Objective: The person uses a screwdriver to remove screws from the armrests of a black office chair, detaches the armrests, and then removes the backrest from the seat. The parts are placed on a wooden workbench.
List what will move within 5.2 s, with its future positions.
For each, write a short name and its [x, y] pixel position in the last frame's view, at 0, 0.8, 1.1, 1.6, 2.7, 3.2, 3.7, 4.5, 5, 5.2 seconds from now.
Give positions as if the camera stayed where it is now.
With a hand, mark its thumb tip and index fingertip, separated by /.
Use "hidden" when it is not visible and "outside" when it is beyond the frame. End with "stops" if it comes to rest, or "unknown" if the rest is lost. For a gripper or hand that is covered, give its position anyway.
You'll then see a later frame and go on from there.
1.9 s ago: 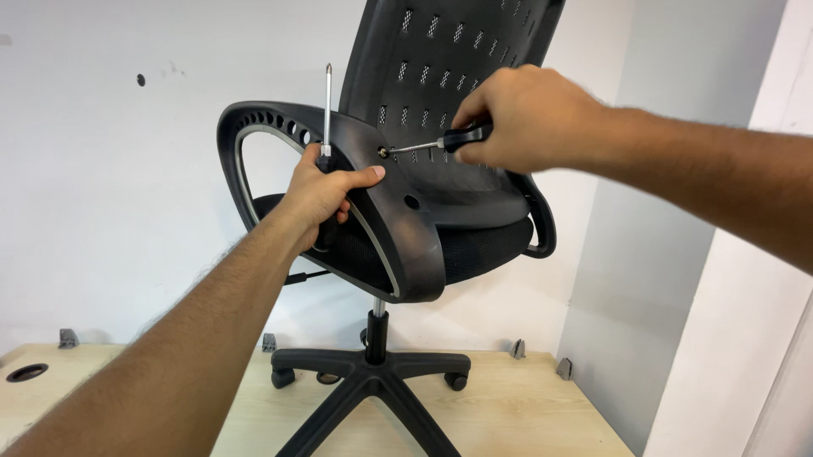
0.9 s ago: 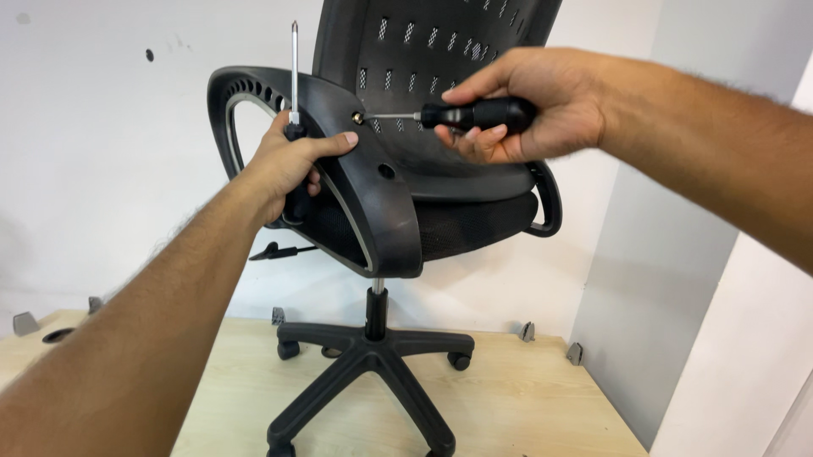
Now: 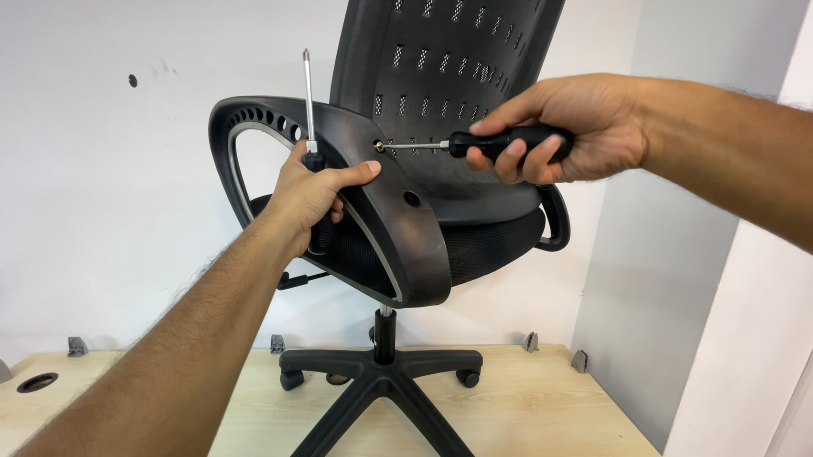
black-handled flathead screwdriver: [476, 145] [472, 161] [470, 146] [470, 152] [476, 154] [465, 125] [474, 152] [478, 148] [470, 142] [465, 120]
left hand: [371, 172]/[312, 152] [369, 171]/[300, 149] [370, 171]/[302, 149] [371, 171]/[312, 151] [374, 173]/[339, 161] [372, 171]/[337, 158] [375, 172]/[333, 155] [373, 170]/[328, 152] [374, 173]/[339, 157] [377, 175]/[319, 150]
right hand: [481, 123]/[483, 143] [470, 181]/[453, 170] [457, 164]/[459, 125] [471, 136]/[456, 170] [465, 140]/[470, 176] [473, 136]/[457, 102] [464, 128]/[466, 178] [476, 132]/[484, 171] [470, 134]/[478, 161] [476, 128]/[474, 105]

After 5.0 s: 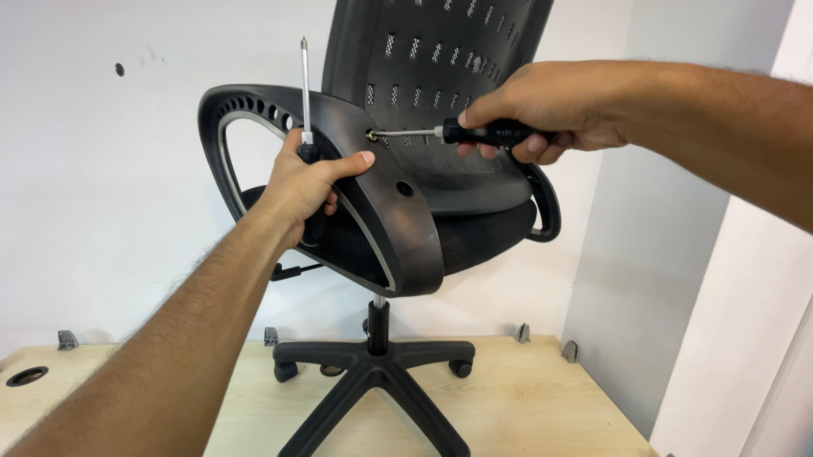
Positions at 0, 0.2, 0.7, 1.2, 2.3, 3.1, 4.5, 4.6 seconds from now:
black-handled Phillips screwdriver: [307, 145] [314, 146] [314, 145] [316, 147] [315, 141] [327, 142] [305, 133] [303, 134]
black-handled flathead screwdriver: [465, 131] [460, 108] [478, 141] [470, 124] [469, 128] [421, 109] [474, 152] [472, 155]
left hand: [368, 163]/[332, 147] [372, 165]/[312, 140] [374, 164]/[328, 144] [374, 164]/[327, 143] [376, 163]/[345, 154] [387, 158]/[327, 138] [368, 144]/[346, 161] [367, 144]/[346, 162]
right hand: [465, 122]/[473, 150] [471, 116]/[469, 93] [472, 132]/[486, 166] [479, 141]/[480, 113] [483, 145]/[483, 128] [389, 131]/[400, 139] [498, 142]/[463, 179] [492, 146]/[460, 182]

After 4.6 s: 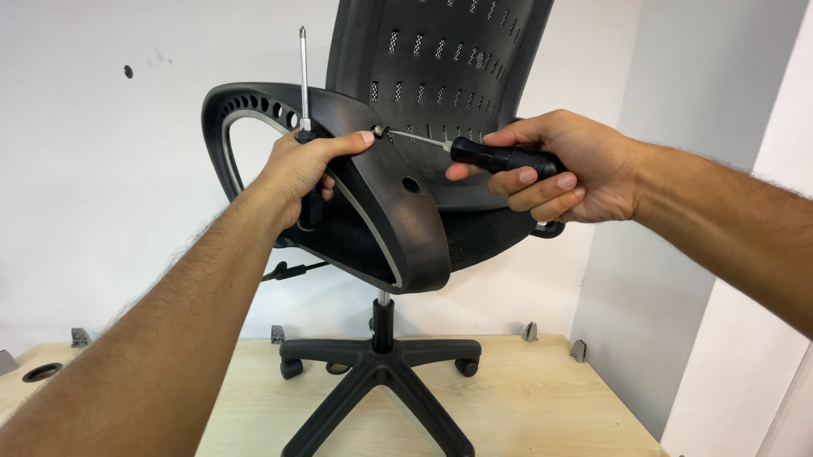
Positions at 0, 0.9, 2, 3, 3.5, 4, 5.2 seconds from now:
black-handled Phillips screwdriver: [305, 131] [330, 153] [322, 152] [309, 157] [293, 160] [290, 157] [298, 162]
black-handled flathead screwdriver: [473, 152] [469, 152] [458, 127] [457, 148] [441, 170] [489, 165] [396, 97]
left hand: [369, 142]/[347, 160] [369, 140]/[293, 116] [360, 149]/[298, 118] [366, 136]/[273, 152] [358, 150]/[344, 172] [356, 147]/[336, 174] [364, 149]/[350, 172]
right hand: [493, 142]/[460, 180] [490, 142]/[455, 177] [492, 142]/[489, 120] [431, 158]/[444, 172] [407, 195]/[423, 193] [498, 156]/[482, 188] [372, 124]/[382, 130]

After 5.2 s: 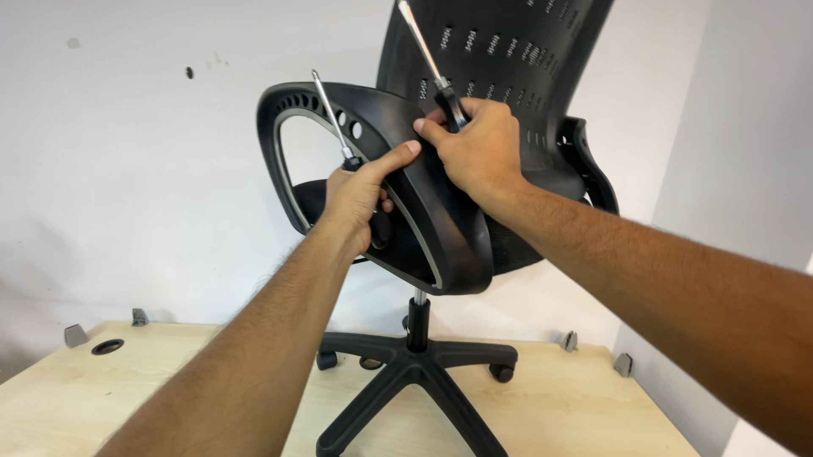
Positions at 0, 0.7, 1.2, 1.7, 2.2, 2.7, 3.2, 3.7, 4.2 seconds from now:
black-handled Phillips screwdriver: [351, 160] [354, 159] [354, 161] [360, 177] [356, 185] [305, 196] [323, 218] [292, 166] [383, 164]
black-handled flathead screwdriver: [448, 99] [436, 118] [497, 112] [525, 128] [495, 130] [451, 134] [448, 134] [501, 131] [509, 145]
black mesh chair backrest: [489, 63] [489, 63] [489, 63] [444, 85] [404, 98] [418, 121] stops
brass screw: hidden hidden [460, 134] [481, 139] [468, 151] [419, 150] [419, 154] [467, 145] [466, 157]
left hand: [415, 149]/[399, 172] [421, 152]/[405, 174] [419, 152]/[400, 175] [419, 150]/[397, 191] [404, 144]/[400, 192] [341, 135]/[346, 175] [345, 134]/[349, 177] [338, 138]/[308, 178] [420, 170]/[409, 177]
right hand: [423, 125]/[432, 131] [436, 142]/[432, 120] [474, 145]/[475, 142] [495, 145]/[495, 157] [480, 149]/[482, 158] [430, 147]/[426, 164] [432, 152]/[429, 170] [478, 144]/[471, 163] [481, 158]/[475, 168]

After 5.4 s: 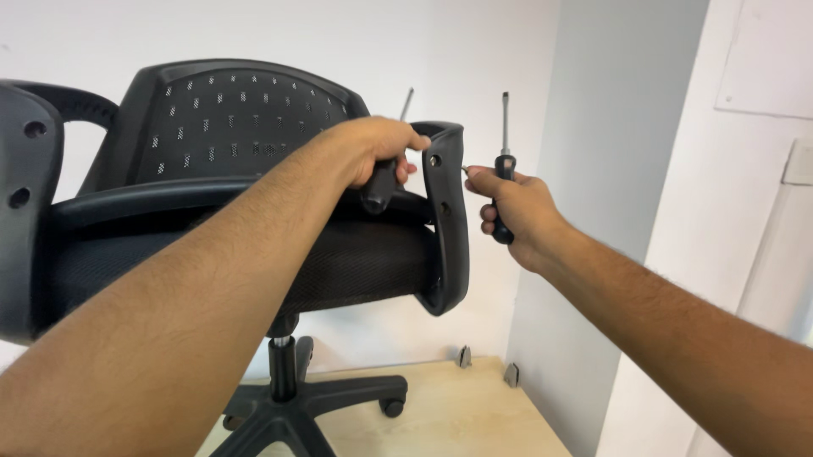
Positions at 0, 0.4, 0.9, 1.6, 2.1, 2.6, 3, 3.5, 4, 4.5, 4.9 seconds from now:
black-handled Phillips screwdriver: [391, 155] [392, 161] [399, 167] [404, 165] [407, 226] [410, 228] [411, 228] [411, 224] [427, 324] outside outside
black-handled flathead screwdriver: [504, 168] [488, 150] [468, 152] [471, 143] [524, 222] [493, 202] [480, 185] [471, 185] [544, 317] [536, 433] [486, 447]
black office chair with armrests: [273, 269] [267, 274] [267, 275] [271, 275] [255, 274] [255, 276] [254, 274] [250, 268] [273, 269] stops
left hand: [420, 143]/[411, 158] [423, 152]/[416, 162] [431, 152]/[424, 162] [426, 159]/[427, 162] [429, 198]/[432, 223] [435, 196]/[437, 223] [437, 193]/[434, 217] [434, 189]/[436, 212] [459, 329]/[461, 340] outside outside
right hand: [473, 176]/[468, 176] [466, 166]/[458, 159] [445, 160]/[440, 167] [442, 155]/[447, 166] [518, 207]/[516, 213] [464, 202]/[474, 212] [446, 207]/[452, 208] [441, 202]/[453, 211] [534, 290]/[532, 302] [517, 425]/[524, 430] outside

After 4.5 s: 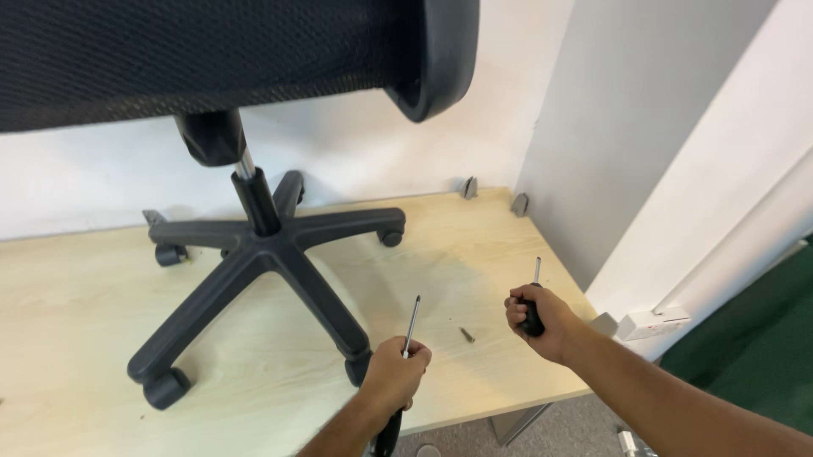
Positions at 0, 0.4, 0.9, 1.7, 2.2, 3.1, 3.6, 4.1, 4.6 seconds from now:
black-handled Phillips screwdriver: [400, 374] [422, 362] [426, 333] [431, 334] [429, 341] [104, 95] outside [182, 16] outside
black-handled flathead screwdriver: [533, 300] [480, 309] [476, 298] [473, 321] [477, 308] outside outside outside outside
left hand: [427, 352]/[424, 358] [440, 341]/[439, 345] [450, 321]/[434, 312] [450, 334]/[444, 315] [443, 327]/[437, 320] [180, 13]/[205, 78] outside outside outside
right hand: [514, 291]/[521, 296] [463, 318]/[468, 323] [458, 312]/[462, 315] [457, 345]/[472, 337] [456, 322]/[470, 329] outside outside outside outside

